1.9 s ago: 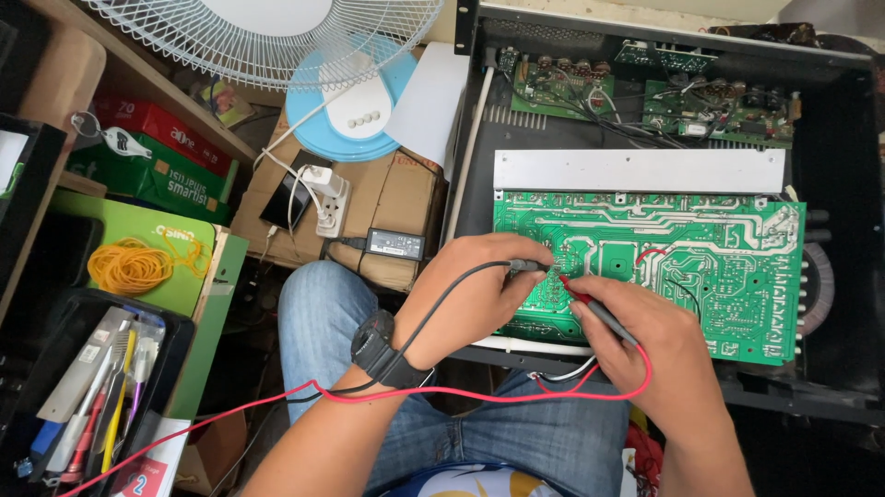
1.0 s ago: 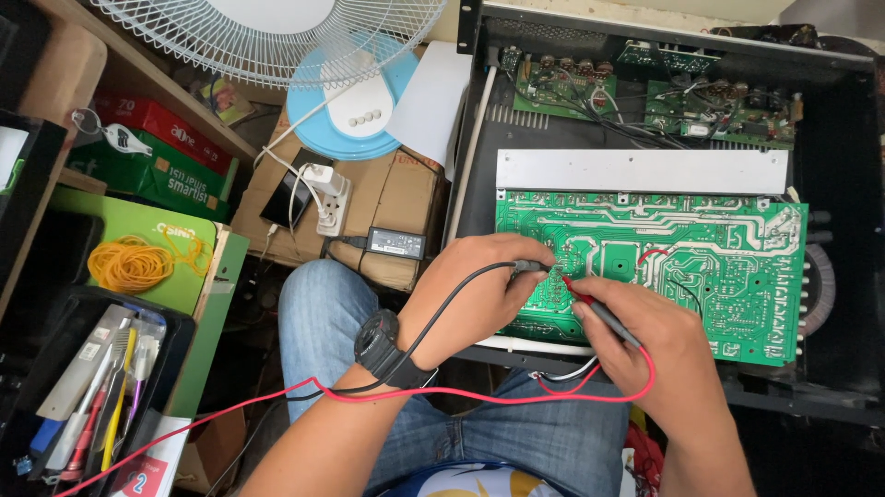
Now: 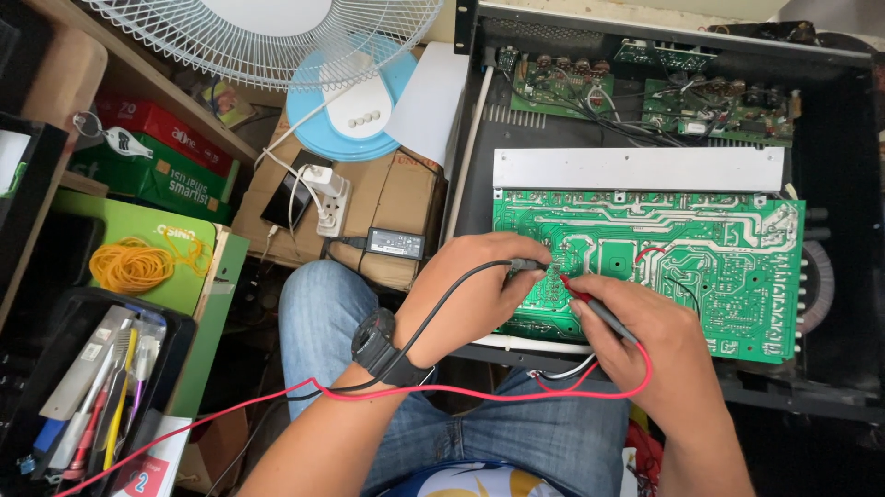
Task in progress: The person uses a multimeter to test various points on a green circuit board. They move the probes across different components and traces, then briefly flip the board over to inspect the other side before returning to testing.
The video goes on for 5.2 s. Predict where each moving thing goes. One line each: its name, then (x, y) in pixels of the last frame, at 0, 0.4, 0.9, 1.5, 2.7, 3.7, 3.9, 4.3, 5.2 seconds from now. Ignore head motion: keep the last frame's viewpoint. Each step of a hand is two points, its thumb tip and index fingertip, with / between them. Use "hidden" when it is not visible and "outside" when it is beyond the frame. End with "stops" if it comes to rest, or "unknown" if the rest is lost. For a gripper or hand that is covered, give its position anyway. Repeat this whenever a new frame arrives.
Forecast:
left hand: (535, 270)/(549, 260) (536, 270)/(548, 258) (520, 259)/(531, 253) (528, 269)/(541, 259) (530, 270)/(541, 260) stops

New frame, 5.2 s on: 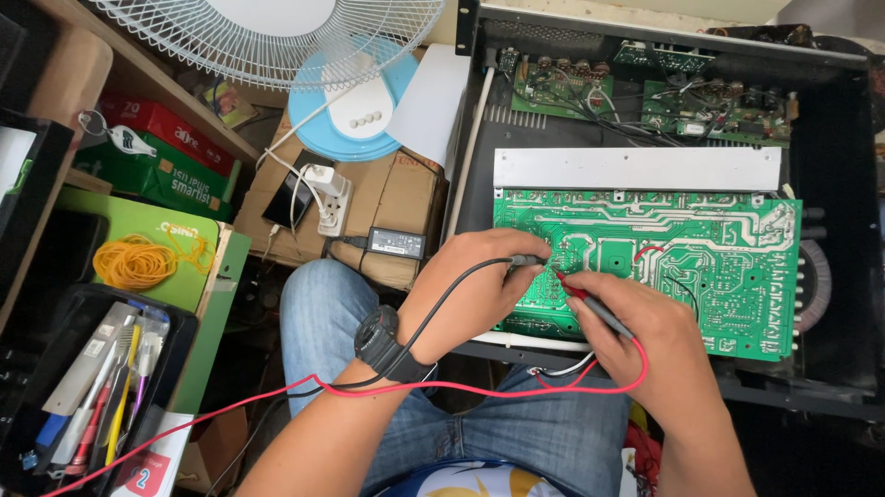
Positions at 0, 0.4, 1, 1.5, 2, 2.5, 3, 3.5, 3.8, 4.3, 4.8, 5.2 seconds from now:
black multimeter probe: (527, 260) (529, 262) (530, 261) (530, 262) (529, 263) (529, 262) (525, 257) (525, 258) (526, 259) (525, 259) (511, 228) (515, 206)
red multimeter probe: (595, 305) (596, 305) (599, 308) (600, 309) (598, 304) (599, 305) (599, 304) (598, 304) (598, 304) (600, 297) (644, 336) (649, 305)
large green circuit board with heatsink: (644, 262) (644, 262) (644, 262) (644, 262) (644, 262) (644, 262) (644, 262) (644, 262) (644, 262) (644, 262) (644, 262) (661, 254)
left hand: (536, 266)/(547, 255) (534, 269)/(550, 256) (532, 269)/(550, 256) (533, 270)/(552, 259) (532, 270)/(550, 258) (532, 270)/(551, 260) (528, 267)/(540, 256) (531, 266)/(541, 257) (527, 268)/(545, 258) (527, 267)/(545, 258) (536, 245)/(535, 252) (526, 229)/(543, 227)
right hand: (573, 307)/(566, 287) (574, 306)/(567, 288) (579, 308)/(572, 289) (579, 308)/(573, 291) (576, 307)/(572, 285) (575, 307)/(569, 285) (575, 307)/(568, 285) (575, 306)/(568, 284) (576, 305)/(569, 285) (575, 300)/(570, 284) (612, 324)/(597, 301) (649, 328)/(614, 292)

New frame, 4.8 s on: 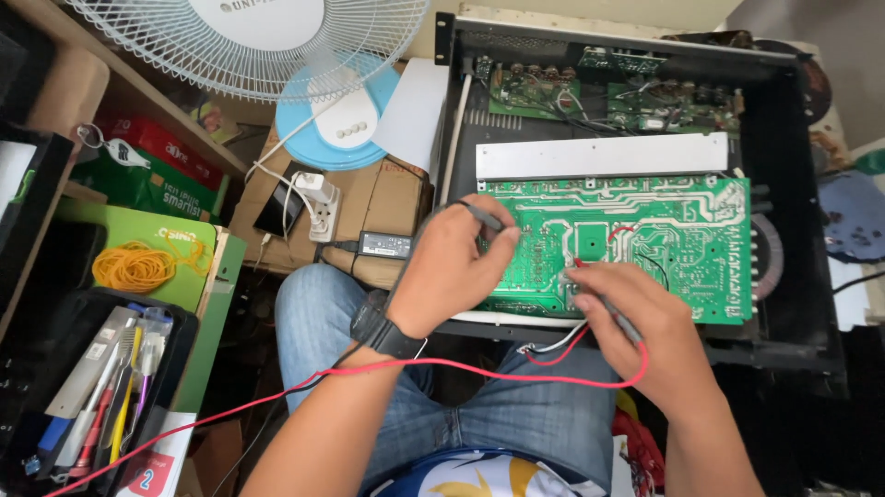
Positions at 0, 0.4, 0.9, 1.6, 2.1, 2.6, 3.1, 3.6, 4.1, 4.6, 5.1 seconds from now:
black multimeter probe: (487, 218) (489, 198) (533, 260) (520, 261) (519, 260) (519, 260) (519, 251) (512, 251) (511, 245) (515, 224) (545, 132)
red multimeter probe: (611, 308) (617, 284) (640, 274) (627, 341) (633, 397) (657, 327) (656, 309) (658, 301) (665, 302) (694, 306) (767, 239)
large green circuit board with heatsink: (613, 240) (622, 235) (631, 224) (625, 232) (620, 233) (620, 230) (618, 225) (613, 231) (614, 226) (616, 218) (647, 174)
left hand: (511, 232)/(510, 239) (500, 218)/(516, 215) (509, 248)/(530, 244) (503, 257)/(521, 251) (503, 252)/(528, 253) (502, 251)/(530, 251) (494, 257)/(532, 246) (483, 254)/(517, 246) (485, 250)/(528, 243) (501, 224)/(529, 220) (511, 158)/(543, 176)
right hand: (582, 299)/(568, 279) (618, 305)/(585, 274) (636, 288)/(627, 290) (635, 340)/(594, 304) (627, 371)/(601, 349) (683, 317)/(652, 312) (698, 312)/(668, 309) (692, 317)/(687, 303) (686, 306)/(690, 307) (702, 299)/(712, 296) (751, 219)/(748, 212)

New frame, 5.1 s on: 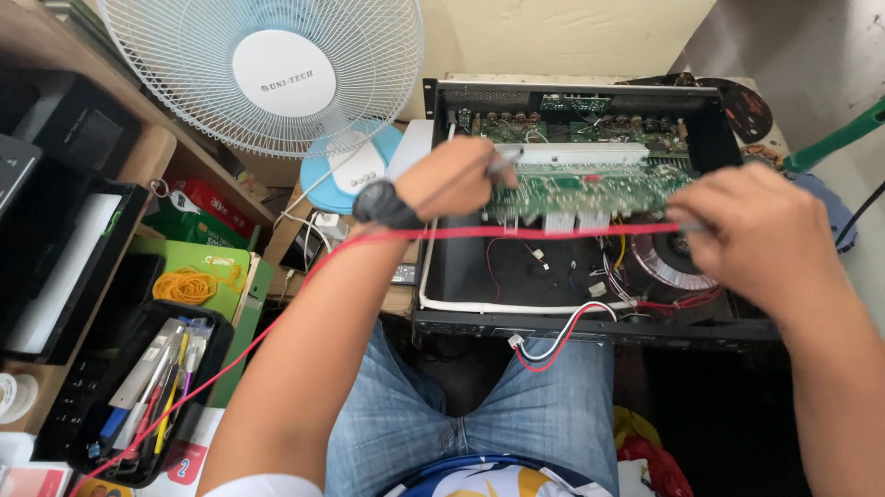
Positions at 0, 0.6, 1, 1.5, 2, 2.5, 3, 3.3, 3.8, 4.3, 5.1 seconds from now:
black multimeter probe: (503, 159) (488, 85) (478, 76) (474, 76) (470, 79) (470, 75) (452, 71) (448, 71) (434, 71) (432, 77) (436, 166)
red multimeter probe: (694, 226) (693, 119) (678, 83) (679, 85) (678, 92) (684, 101) (677, 111) (676, 122) (667, 88) (662, 118) (646, 271)
large green circuit board with heatsink: (588, 184) (583, 154) (579, 150) (582, 150) (580, 153) (578, 150) (572, 135) (569, 129) (563, 116) (557, 128) (572, 190)
left hand: (477, 180)/(507, 194) (483, 121)/(508, 136) (484, 116)/(488, 122) (487, 117)/(492, 116) (481, 118)/(507, 115) (484, 112)/(504, 119) (481, 106)/(506, 96) (472, 100)/(492, 90) (456, 92)/(488, 79) (462, 94)/(481, 84) (465, 179)/(488, 170)
right hand: (678, 211)/(675, 206) (687, 123)/(681, 116) (676, 87)/(670, 82) (679, 89)/(670, 85) (683, 92)/(668, 90) (686, 94)/(671, 96) (671, 97)/(672, 91) (666, 96)/(667, 98) (668, 73)/(658, 76) (655, 95)/(658, 97) (642, 233)/(643, 227)

